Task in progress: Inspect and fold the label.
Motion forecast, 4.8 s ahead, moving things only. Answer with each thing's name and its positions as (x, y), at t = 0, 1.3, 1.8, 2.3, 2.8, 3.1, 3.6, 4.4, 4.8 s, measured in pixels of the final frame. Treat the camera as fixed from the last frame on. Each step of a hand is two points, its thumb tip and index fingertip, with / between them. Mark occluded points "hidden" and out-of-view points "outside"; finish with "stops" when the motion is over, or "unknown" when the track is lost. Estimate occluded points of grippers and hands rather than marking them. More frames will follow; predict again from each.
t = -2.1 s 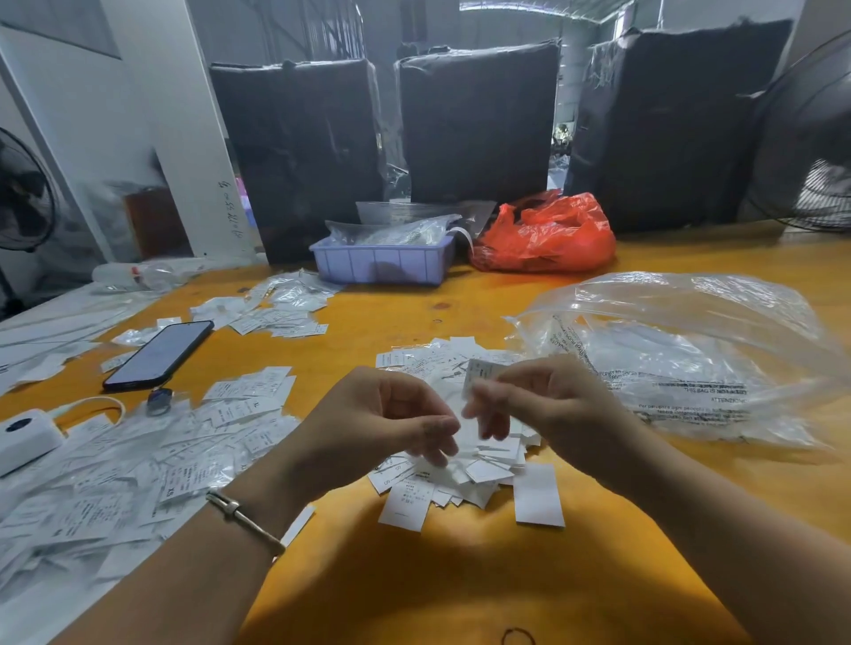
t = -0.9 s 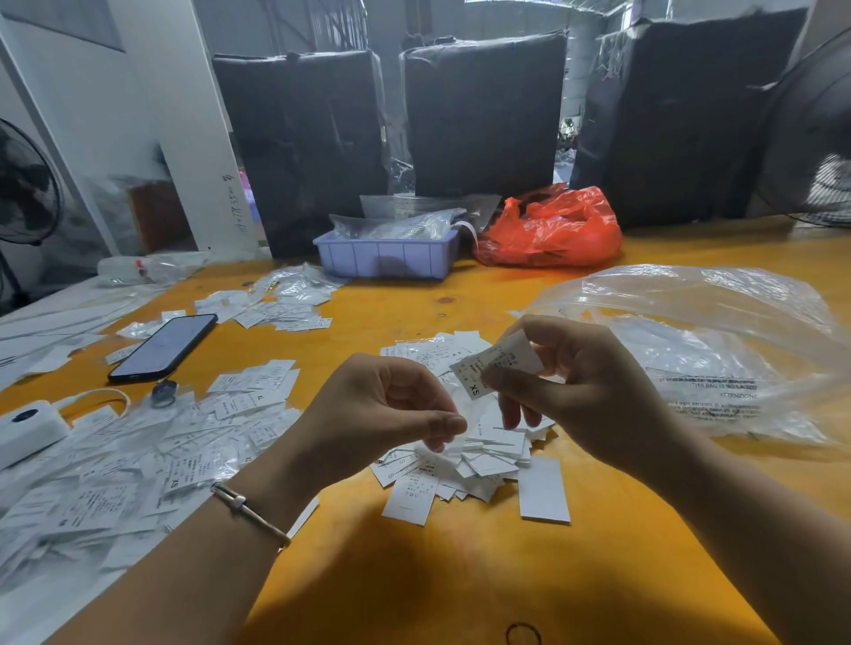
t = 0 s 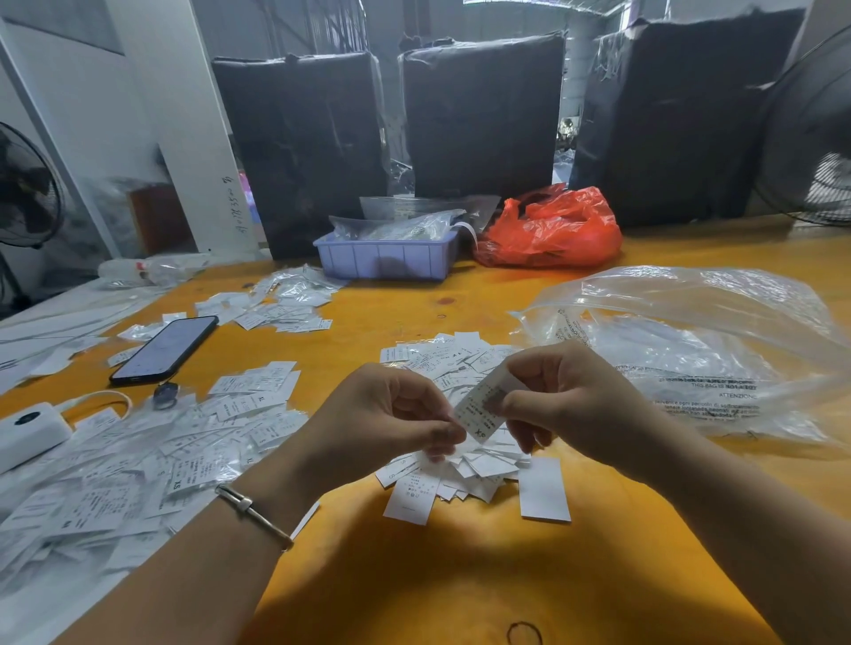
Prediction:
white printed paper label: (488, 403) (453, 434) (448, 457) (366, 416) hidden hidden hidden hidden hidden
white printed paper label: hidden hidden hidden hidden (488, 438) (477, 424) (472, 390) (444, 408) (446, 412)
small clear plastic sleeve: (456, 435) (448, 441) (448, 455) (366, 415) hidden hidden hidden hidden hidden
left hand: (461, 435)/(453, 428) (470, 430)/(462, 439) (463, 425)/(461, 424) (375, 379)/(380, 382) (310, 399)/(315, 406) (298, 414)/(308, 418) (450, 374)/(461, 385) (432, 419)/(433, 410) (430, 421)/(434, 415)
right hand: (494, 400)/(488, 413) (476, 401)/(464, 384) (465, 408)/(451, 411) (484, 493)/(469, 450) (481, 430)/(484, 432) (488, 399)/(489, 404) (494, 395)/(501, 382) (631, 358)/(628, 363) (625, 355)/(627, 359)

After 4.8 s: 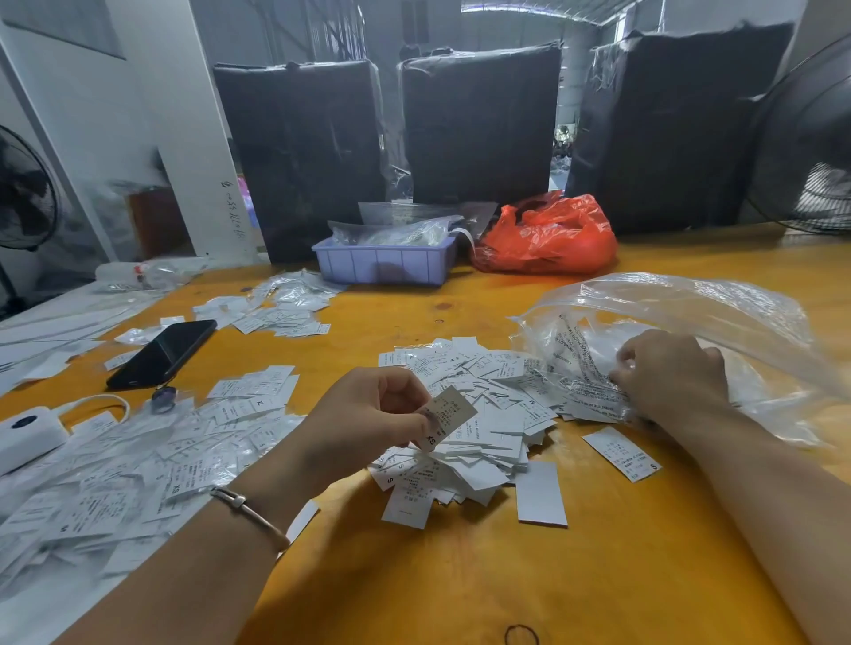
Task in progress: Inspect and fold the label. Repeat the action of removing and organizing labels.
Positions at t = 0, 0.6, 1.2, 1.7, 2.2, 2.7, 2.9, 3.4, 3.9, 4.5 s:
white printed paper label: (444, 416) (445, 418) (446, 416) (455, 400) (464, 412) (530, 357) (498, 376) (471, 432) (472, 420) (493, 370)
small clear plastic sleeve: hidden hidden hidden (492, 385) (486, 410) (452, 416) (448, 414) (463, 401) stops
left hand: (428, 425)/(432, 419) (427, 427)/(433, 420) (425, 428)/(433, 420) (451, 411)/(440, 410) (459, 419)/(456, 417) (448, 406)/(435, 403) (453, 420)/(423, 398) (458, 422)/(452, 360) (448, 406)/(452, 363) (449, 413)/(447, 415)
right hand: (620, 361)/(622, 364) (601, 364)/(614, 358) (609, 343)/(607, 350) (499, 389)/(489, 358) (484, 384)/(463, 412) (525, 353)/(538, 325) (507, 376)/(478, 366) (465, 428)/(458, 437) (466, 422)/(464, 433) (489, 394)/(482, 372)

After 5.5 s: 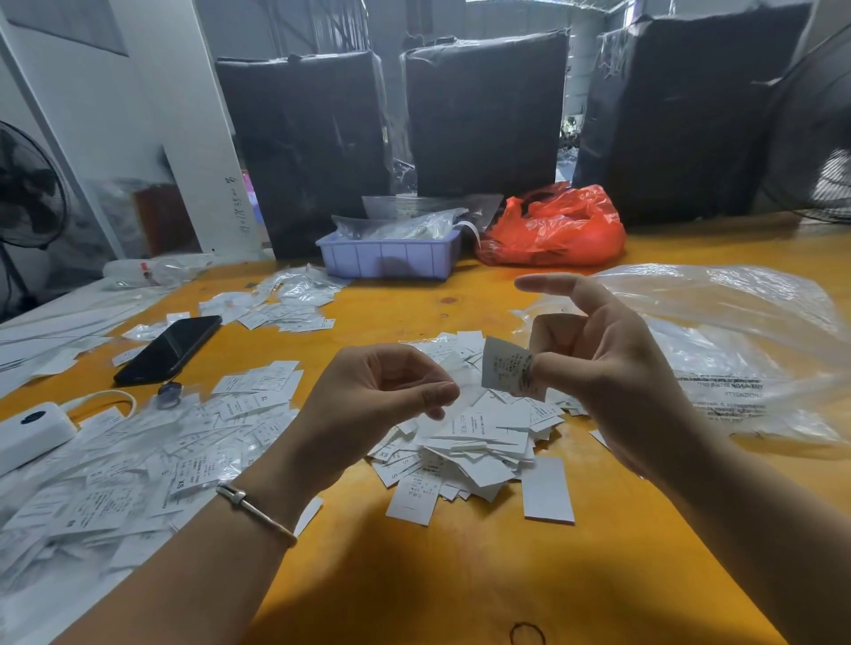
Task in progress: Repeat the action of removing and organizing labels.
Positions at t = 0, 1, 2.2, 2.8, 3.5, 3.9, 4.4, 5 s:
white printed paper label: (512, 368) (496, 394) (451, 400) (439, 401) (460, 433) (453, 434) (365, 387) hidden
small clear plastic sleeve: (463, 396) (463, 400) (446, 402) (439, 404) (460, 431) (453, 430) (363, 385) hidden
left hand: (459, 393)/(454, 387) (467, 397)/(460, 408) (466, 401)/(461, 408) (465, 398)/(466, 401) (458, 416)/(467, 399) (452, 399)/(453, 392) (341, 357)/(343, 376) (278, 418)/(278, 411)
right hand: (528, 371)/(512, 287) (506, 390)/(481, 307) (485, 399)/(485, 372) (472, 419)/(467, 400) (496, 395)/(485, 376) (462, 422)/(462, 368) (514, 402)/(501, 366) (471, 442)/(467, 425)

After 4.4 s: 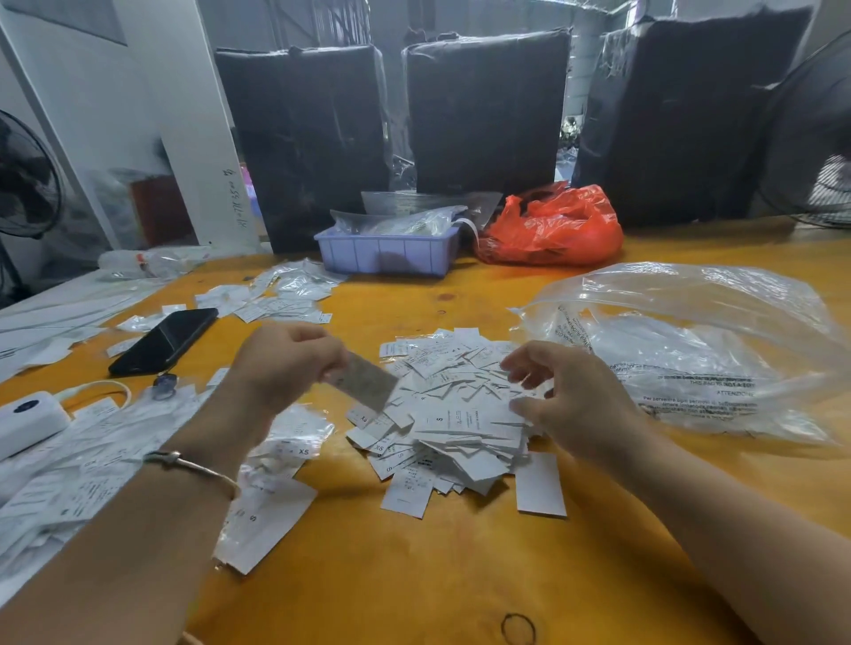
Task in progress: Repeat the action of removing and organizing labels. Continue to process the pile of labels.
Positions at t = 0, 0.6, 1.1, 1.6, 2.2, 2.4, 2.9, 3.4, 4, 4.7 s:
white printed paper label: hidden hidden (449, 433) (454, 398) (448, 395) (448, 395) (452, 400) (444, 400) (448, 417) (451, 418)
small clear plastic sleeve: hidden hidden hidden hidden hidden hidden hidden (504, 350) (471, 376) (475, 370)
left hand: (337, 350)/(340, 370) (273, 411)/(273, 403) (409, 394)/(424, 389) (438, 394)/(440, 388) (404, 381)/(449, 384) (404, 386)/(451, 385) (421, 388)/(458, 390) (418, 392)/(444, 394) (460, 395)/(450, 407) (471, 389)/(450, 408)
right hand: (509, 398)/(497, 362) (465, 437)/(462, 420) (469, 417)/(454, 412) (539, 357)/(516, 357) (618, 360)/(608, 359) (615, 357)/(622, 340) (608, 318)/(605, 311) (522, 354)/(515, 342) (477, 389)/(470, 344) (494, 367)/(491, 372)

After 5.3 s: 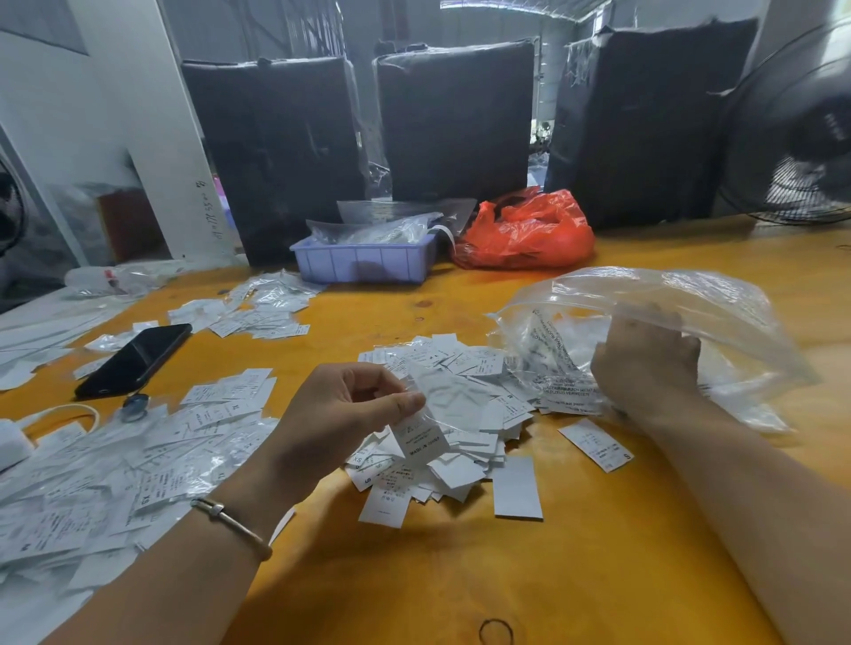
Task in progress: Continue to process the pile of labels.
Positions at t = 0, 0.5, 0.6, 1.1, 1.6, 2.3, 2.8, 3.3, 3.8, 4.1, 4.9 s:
white printed paper label: (416, 426) (439, 419) (438, 416) (456, 396) (441, 414) (480, 335) (494, 351) (450, 386) (490, 342) (472, 368) (482, 360)
small clear plastic sleeve: hidden (442, 393) (440, 389) (432, 361) (437, 420) (434, 410) (433, 411) (423, 414) (426, 426) stops
left hand: (422, 397)/(416, 413) (424, 391)/(430, 400) (428, 391)/(431, 396) (409, 365)/(403, 375) (443, 437)/(425, 416) (430, 409)/(422, 412) (435, 415)/(426, 408) (431, 405)/(427, 399) (433, 421)/(428, 411) (437, 419)/(432, 409) (434, 417)/(435, 406)
right hand: (619, 348)/(622, 323) (440, 410)/(431, 414) (443, 413)/(440, 414) (447, 381)/(436, 393) (444, 424)/(461, 437) (481, 345)/(479, 326) (481, 360)/(482, 352) (441, 390)/(447, 403) (480, 352)/(476, 290) (463, 370)/(469, 369) (471, 363)/(474, 363)

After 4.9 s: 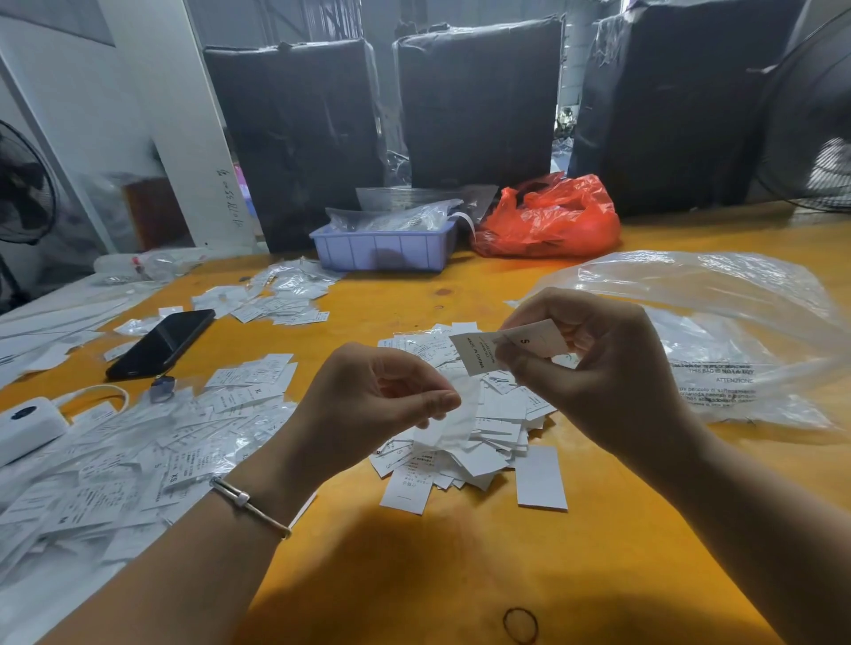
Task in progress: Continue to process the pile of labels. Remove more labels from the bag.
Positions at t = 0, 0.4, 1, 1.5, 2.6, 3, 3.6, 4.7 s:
white printed paper label: (508, 346) (507, 352) (492, 380) (476, 380) (434, 411) (372, 406) hidden hidden
small clear plastic sleeve: (452, 412) (449, 412) (448, 415) (449, 413) (434, 411) (372, 405) hidden hidden
left hand: (458, 403)/(459, 392) (460, 402)/(457, 394) (462, 406)/(464, 395) (462, 397)/(463, 395) (457, 385)/(455, 362) (384, 372)/(387, 366) (341, 371)/(335, 352) (418, 351)/(416, 352)
right hand: (496, 349)/(501, 349) (496, 354)/(496, 356) (491, 375)/(483, 377) (488, 353)/(483, 328) (474, 386)/(468, 337) (482, 372)/(478, 347) (435, 431)/(423, 380) (593, 310)/(588, 308)

